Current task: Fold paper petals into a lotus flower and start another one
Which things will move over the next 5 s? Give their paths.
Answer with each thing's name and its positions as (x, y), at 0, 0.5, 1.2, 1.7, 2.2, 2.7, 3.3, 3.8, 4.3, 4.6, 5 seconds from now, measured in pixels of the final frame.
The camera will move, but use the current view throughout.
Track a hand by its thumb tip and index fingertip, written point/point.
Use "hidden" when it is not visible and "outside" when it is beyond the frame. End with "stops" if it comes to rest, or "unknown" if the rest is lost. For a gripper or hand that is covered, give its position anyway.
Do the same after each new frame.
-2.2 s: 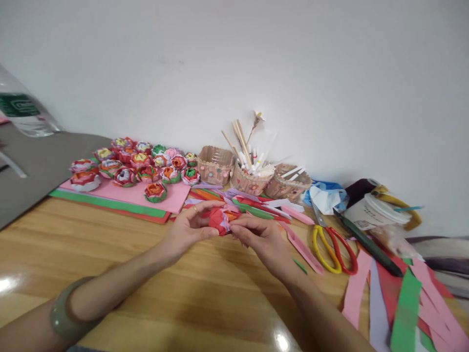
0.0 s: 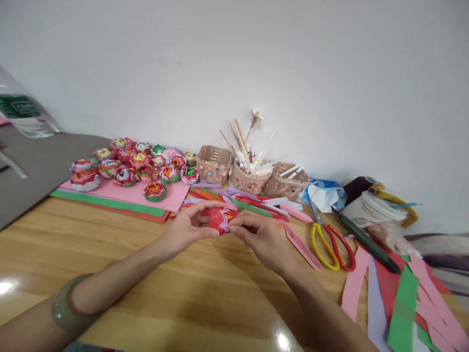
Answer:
red, lilac and orange paper lotus flower: (221, 222) (222, 224) (216, 210) (220, 212) (221, 212) (221, 216) (223, 219) (221, 217) (221, 219) stops
left hand: (219, 234)/(226, 207) (220, 236)/(226, 208) (215, 218)/(215, 194) (216, 221)/(219, 193) (218, 225)/(220, 194) (220, 228)/(223, 200) (222, 230)/(226, 201) (220, 226)/(223, 199) (221, 232)/(226, 202) (220, 230)/(227, 200) (221, 237)/(229, 202)
right hand: (228, 226)/(225, 233) (228, 228)/(228, 235) (233, 231)/(218, 212) (244, 220)/(230, 214) (238, 219)/(231, 220) (232, 221)/(228, 228) (236, 222)/(228, 227) (233, 217)/(230, 229) (228, 222)/(228, 227) (233, 220)/(230, 228) (229, 225)/(230, 231)

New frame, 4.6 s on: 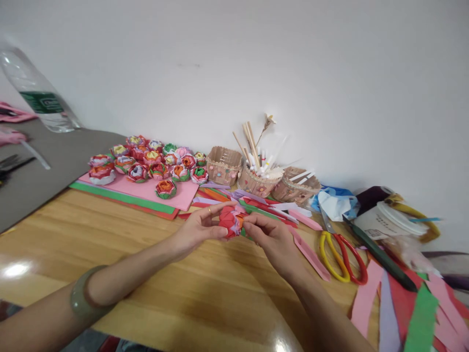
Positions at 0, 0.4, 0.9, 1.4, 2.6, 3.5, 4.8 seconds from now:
left hand: (231, 232)/(237, 202) (231, 239)/(239, 204) (232, 241)/(240, 206) (234, 243)/(241, 209) (222, 225)/(228, 198) (228, 231)/(228, 201) (229, 229)/(233, 203)
right hand: (243, 223)/(239, 231) (239, 228)/(239, 233) (239, 229)/(239, 236) (237, 231)/(241, 236) (251, 227)/(241, 222) (243, 227)/(235, 228) (244, 226)/(233, 229)

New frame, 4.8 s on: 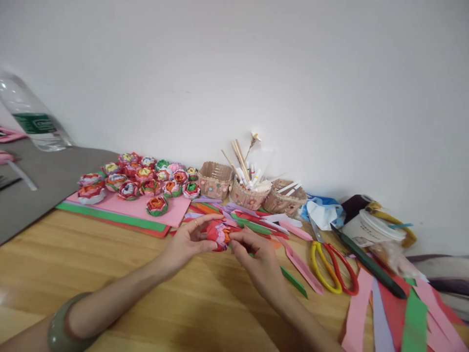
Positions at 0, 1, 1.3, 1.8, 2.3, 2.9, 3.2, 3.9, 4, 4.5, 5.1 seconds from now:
right hand: (232, 241)/(222, 244) (228, 236)/(223, 241) (226, 241)/(225, 248) (228, 242)/(225, 245) (231, 236)/(226, 240) (228, 239)/(225, 244) (227, 241)/(229, 248) (226, 244)/(232, 253) (228, 240)/(228, 247) (227, 242)/(229, 250) (244, 232)/(236, 230)

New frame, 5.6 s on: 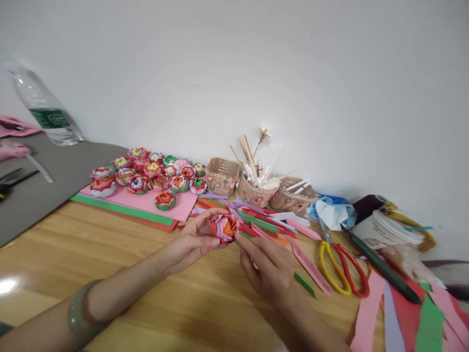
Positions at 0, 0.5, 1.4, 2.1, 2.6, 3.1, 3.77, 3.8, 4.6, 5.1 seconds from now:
red, lilac and orange paper lotus flower: (224, 229) (226, 231) (229, 235) (228, 234) (228, 234) (228, 233) (228, 236) (228, 236) stops
left hand: (221, 242)/(225, 212) (227, 245)/(229, 216) (229, 246)/(232, 220) (229, 245)/(231, 222) (230, 247)/(231, 221) (230, 245)/(230, 220) (229, 250)/(231, 222) (230, 251)/(231, 223) (230, 253)/(233, 226) (230, 254)/(233, 227)
right hand: (244, 249)/(234, 240) (239, 238)/(233, 240) (242, 237)/(235, 242) (237, 237)/(233, 245) (236, 234)/(233, 245) (240, 236)/(233, 240) (234, 240)/(233, 244) (233, 240)/(234, 245) (233, 242)/(233, 247) (234, 243)/(234, 250)

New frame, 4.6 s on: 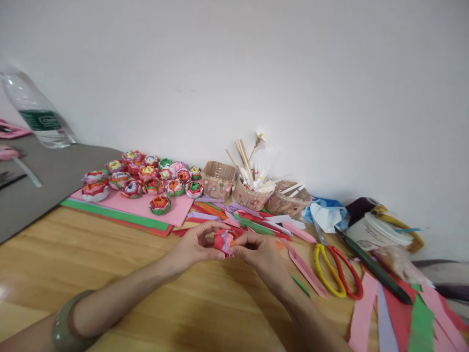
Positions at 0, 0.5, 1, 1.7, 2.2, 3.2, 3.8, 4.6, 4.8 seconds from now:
red, lilac and orange paper lotus flower: (225, 242) (225, 244) (226, 240) (222, 233) (223, 235) stops
left hand: (226, 258)/(229, 230) (226, 259)/(229, 231) (225, 242)/(228, 225) (219, 244)/(219, 220) (221, 251)/(221, 216) (226, 259)/(229, 224) (224, 255)/(225, 222) (224, 261)/(227, 224) (224, 261)/(227, 224)
right hand: (229, 247)/(229, 251) (230, 247)/(231, 254) (232, 241)/(229, 249) (239, 250)/(229, 237) (241, 244)/(232, 246) (239, 245)/(231, 247) (233, 238)/(226, 247) (228, 239)/(227, 249) (232, 235)/(235, 254)

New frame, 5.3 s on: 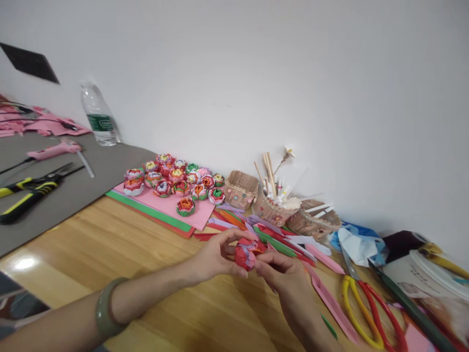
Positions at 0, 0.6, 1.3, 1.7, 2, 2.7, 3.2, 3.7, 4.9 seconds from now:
left hand: (248, 283)/(251, 242) (249, 283)/(251, 243) (249, 284)/(251, 245) (250, 285)/(251, 246) (250, 285)/(252, 246) (252, 283)/(251, 242) (251, 285)/(250, 243) (252, 285)/(251, 245) (239, 244)/(247, 228)
right hand: (250, 258)/(250, 268) (253, 257)/(249, 263) (254, 261)/(247, 267) (252, 263)/(247, 268) (252, 263)/(249, 270) (252, 261)/(248, 268) (254, 257)/(247, 264) (253, 262)/(247, 266) (275, 262)/(264, 248)

